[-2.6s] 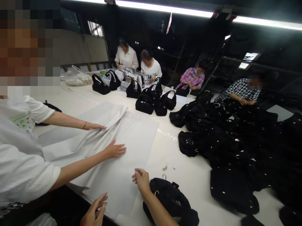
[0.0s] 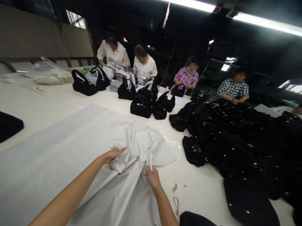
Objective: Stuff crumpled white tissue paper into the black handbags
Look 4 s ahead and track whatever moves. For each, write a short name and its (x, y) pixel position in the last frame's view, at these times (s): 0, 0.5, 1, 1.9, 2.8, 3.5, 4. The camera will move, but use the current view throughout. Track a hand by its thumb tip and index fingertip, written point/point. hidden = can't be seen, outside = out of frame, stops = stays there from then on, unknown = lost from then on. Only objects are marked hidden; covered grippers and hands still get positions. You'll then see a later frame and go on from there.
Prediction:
white tissue paper sheet: (126, 173) (157, 183) outside hidden hidden hidden outside
black handbag with gold rings: (197, 220) (197, 220) (197, 220) (197, 220) (197, 220) outside outside
left hand: (126, 147)/(120, 149) (161, 178)/(161, 171) (247, 204)/(240, 191) outside outside outside outside
right hand: (147, 167)/(145, 166) (155, 182)/(151, 169) (272, 213)/(284, 183) outside outside unknown

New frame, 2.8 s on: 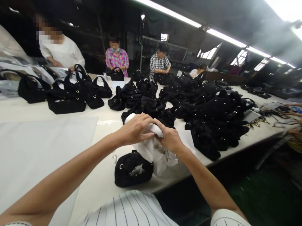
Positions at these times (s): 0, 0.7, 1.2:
white tissue paper sheet: (155, 143) (145, 178) (152, 169)
black handbag with gold rings: (134, 169) (136, 160) (128, 161)
left hand: (147, 132)/(151, 126) (123, 163)/(123, 157) (120, 173)/(119, 163)
right hand: (159, 136)/(158, 119) (146, 193)/(139, 183) (131, 180)/(125, 170)

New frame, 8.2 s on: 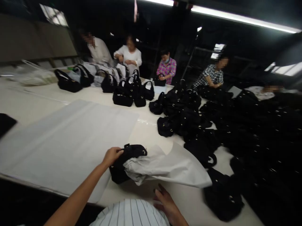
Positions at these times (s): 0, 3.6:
white tissue paper sheet: (163, 167) (143, 157)
black handbag with gold rings: (126, 163) (129, 152)
left hand: (123, 150)/(123, 152) (130, 156)/(137, 151)

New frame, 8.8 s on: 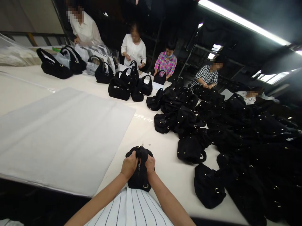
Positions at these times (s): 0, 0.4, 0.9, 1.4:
left hand: (136, 157)/(136, 156) (133, 154)/(134, 153) (127, 162)/(130, 156) (130, 168)/(134, 161)
right hand: (143, 156)/(142, 158) (136, 168)/(133, 164) (135, 167)/(130, 161) unknown

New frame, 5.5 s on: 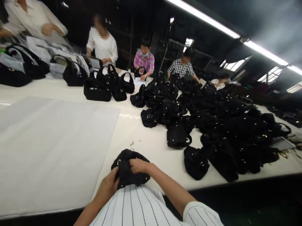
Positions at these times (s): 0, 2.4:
black handbag with gold rings: (130, 168) (136, 163)
left hand: (117, 179)/(120, 170) (126, 156)/(129, 156)

